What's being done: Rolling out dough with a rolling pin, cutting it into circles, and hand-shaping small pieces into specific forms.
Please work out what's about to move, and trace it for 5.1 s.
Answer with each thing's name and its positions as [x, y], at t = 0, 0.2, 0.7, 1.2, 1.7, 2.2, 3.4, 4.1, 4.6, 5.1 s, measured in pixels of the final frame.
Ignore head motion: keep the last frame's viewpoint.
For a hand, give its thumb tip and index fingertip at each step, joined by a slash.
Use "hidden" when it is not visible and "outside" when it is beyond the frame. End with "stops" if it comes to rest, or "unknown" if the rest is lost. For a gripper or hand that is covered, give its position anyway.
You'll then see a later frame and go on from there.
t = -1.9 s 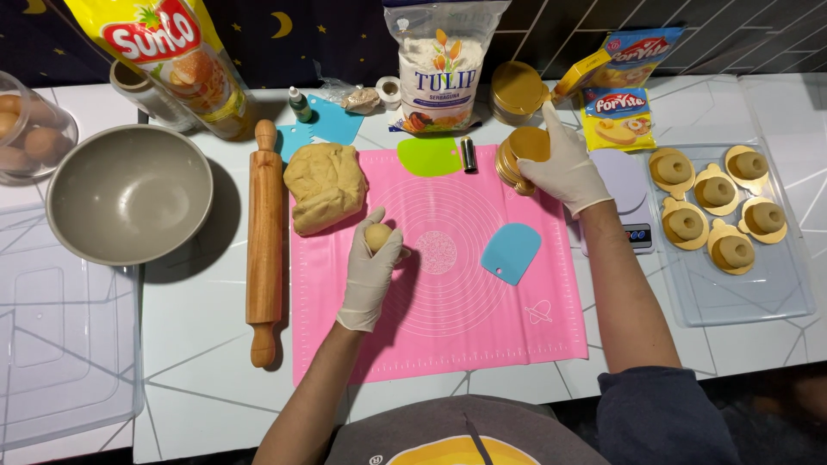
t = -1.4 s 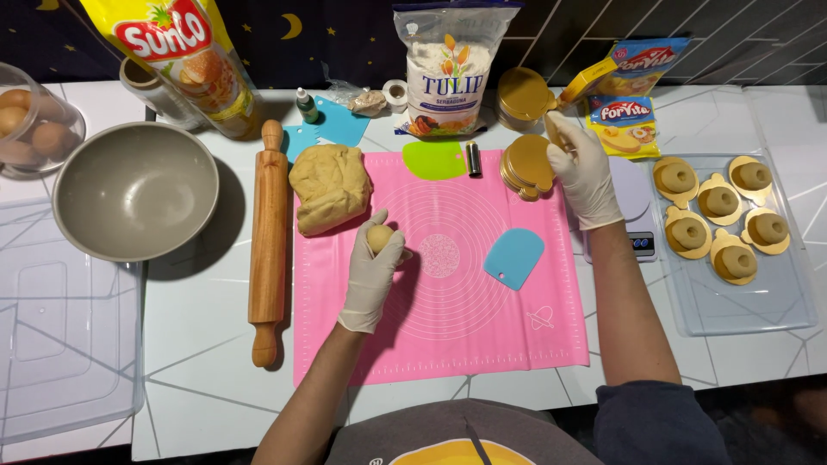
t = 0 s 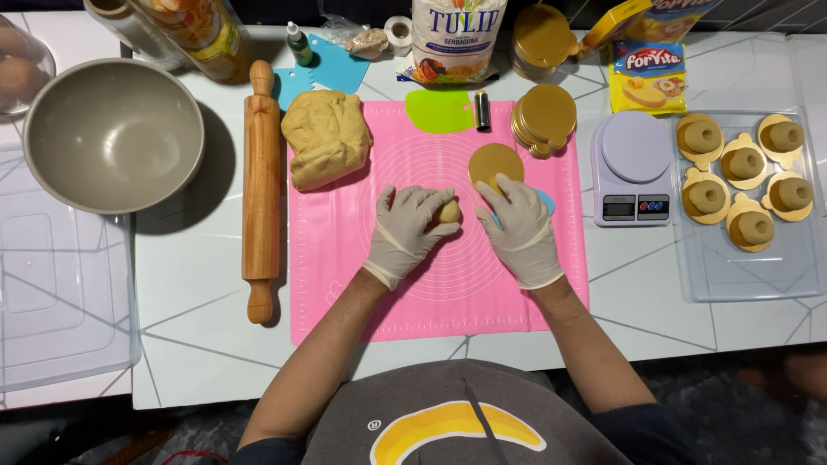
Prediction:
left hand: [461, 232]/[452, 191] [451, 240]/[437, 188] [452, 255]/[443, 206] [459, 254]/[453, 203] [448, 249]/[420, 194] [427, 241]/[408, 195] [455, 250]/[452, 202] [471, 262]/[457, 207] [477, 260]/[458, 203] [419, 229]/[405, 183]
right hand: [478, 209]/[483, 183] [474, 219]/[463, 197] [463, 233]/[442, 204] [478, 217]/[463, 188] [447, 235]/[444, 197] [430, 238]/[425, 199] [484, 222]/[476, 191] [480, 218]/[467, 190] [488, 219]/[476, 190] [451, 238]/[441, 202]

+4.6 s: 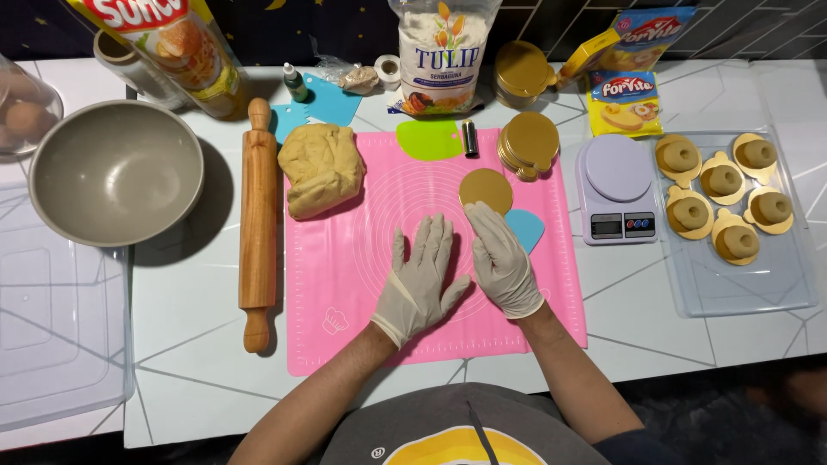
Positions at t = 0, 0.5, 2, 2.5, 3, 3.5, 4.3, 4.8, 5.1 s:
left hand: [470, 281]/[449, 226] [412, 252]/[397, 208] [445, 279]/[442, 234] [412, 259]/[397, 220] [412, 262]/[403, 220] [430, 268]/[425, 224] [440, 271]/[427, 205] [418, 268]/[420, 219] [418, 263]/[415, 216]
right hand: [479, 240]/[465, 212] [443, 260]/[432, 225] [461, 251]/[448, 218] [423, 270]/[417, 232] [427, 261]/[413, 228] [450, 258]/[438, 224] [440, 269]/[431, 229] [424, 285]/[417, 241] [428, 269]/[423, 231]

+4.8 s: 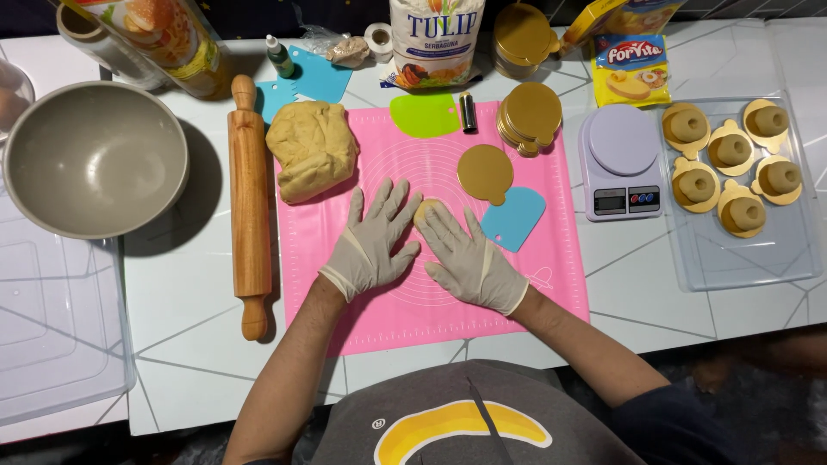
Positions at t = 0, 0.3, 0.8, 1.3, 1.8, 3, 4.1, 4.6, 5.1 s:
left hand: [417, 248]/[418, 197] [417, 244]/[413, 194] [424, 248]/[412, 198] [437, 259]/[441, 213] [425, 245]/[406, 194] [437, 252]/[419, 180] [430, 247]/[416, 194] [452, 257]/[453, 213] [452, 247]/[441, 193]
right hand: [424, 266]/[416, 221] [428, 249]/[422, 210] [424, 243]/[415, 203] [450, 250]/[452, 207] [432, 246]/[423, 206] [429, 246]/[444, 176] [438, 247]/[449, 202] [464, 224]/[466, 189] [455, 233]/[451, 200]

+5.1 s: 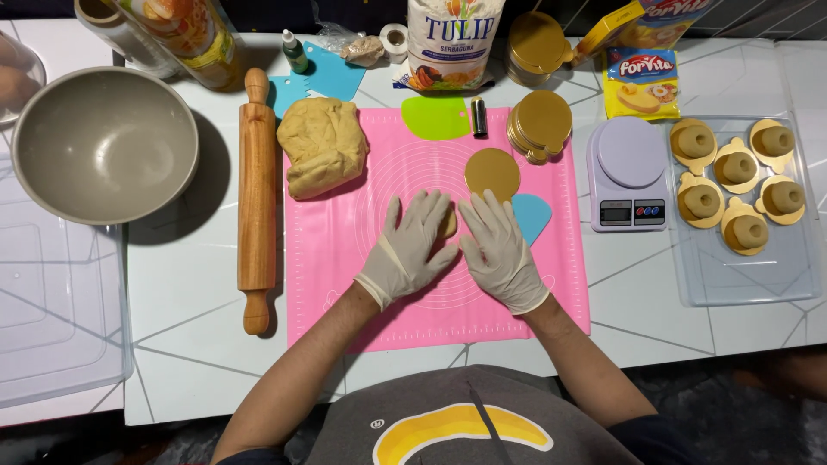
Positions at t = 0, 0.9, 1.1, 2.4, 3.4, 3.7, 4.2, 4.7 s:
left hand: [457, 251]/[449, 196] [434, 266]/[424, 196] [431, 272]/[414, 193] [443, 260]/[402, 207] [438, 267]/[411, 207] [435, 270]/[408, 207] [437, 270]/[416, 207] [462, 273]/[448, 216]
right hand: [461, 237]/[459, 204] [421, 263]/[421, 217] [417, 263]/[415, 218] [434, 249]/[429, 209] [416, 272]/[422, 215] [413, 270]/[418, 217] [426, 253]/[428, 208] [452, 246]/[453, 204]

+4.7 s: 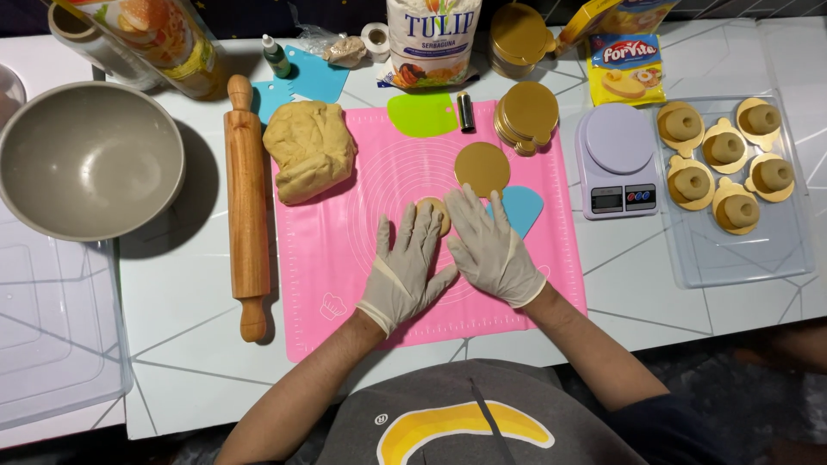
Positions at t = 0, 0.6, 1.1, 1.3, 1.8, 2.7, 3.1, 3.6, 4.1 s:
left hand: [456, 268]/[439, 212] [402, 240]/[397, 195] [416, 240]/[413, 194] [437, 247]/[440, 201] [459, 259]/[451, 210] [429, 252]/[411, 192] [432, 265]/[409, 194] [428, 254]/[410, 193] [458, 272]/[448, 216]
right hand: [445, 242]/[443, 199] [411, 254]/[411, 207] [444, 235]/[451, 190] [447, 250]/[451, 207] [481, 217]/[477, 222] [420, 254]/[419, 207] [411, 259]/[411, 212] [444, 231]/[440, 195] [468, 221]/[461, 218]

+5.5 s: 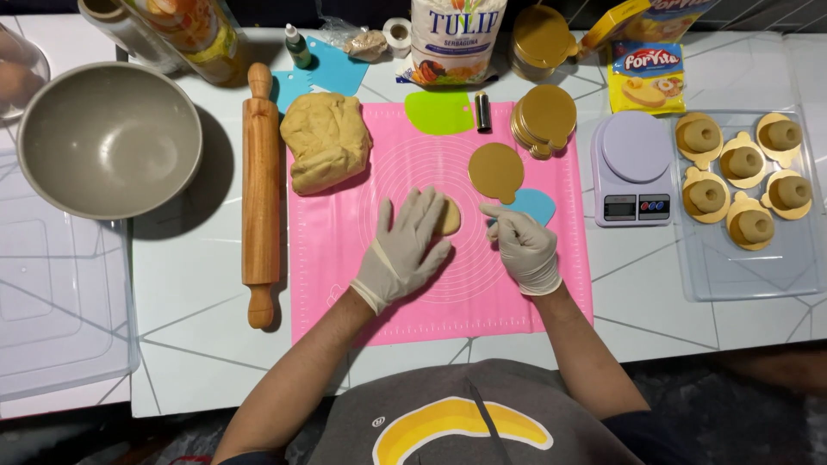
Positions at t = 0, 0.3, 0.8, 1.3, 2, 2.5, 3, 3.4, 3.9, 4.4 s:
left hand: [448, 247]/[442, 197] [439, 243]/[437, 197] [427, 236]/[420, 192] [412, 236]/[409, 195] [441, 257]/[448, 218] [412, 226]/[409, 189] [463, 232]/[460, 193] [443, 248]/[426, 185] [442, 243]/[430, 186] [464, 258]/[464, 209]
right hand: [501, 218]/[488, 221] [474, 223]/[463, 199] [475, 206]/[462, 178] [428, 252]/[429, 206] [460, 238]/[453, 202] [434, 253]/[428, 211] [484, 220]/[476, 196] [451, 234]/[441, 203] [457, 232]/[447, 196] [485, 148]/[496, 120]

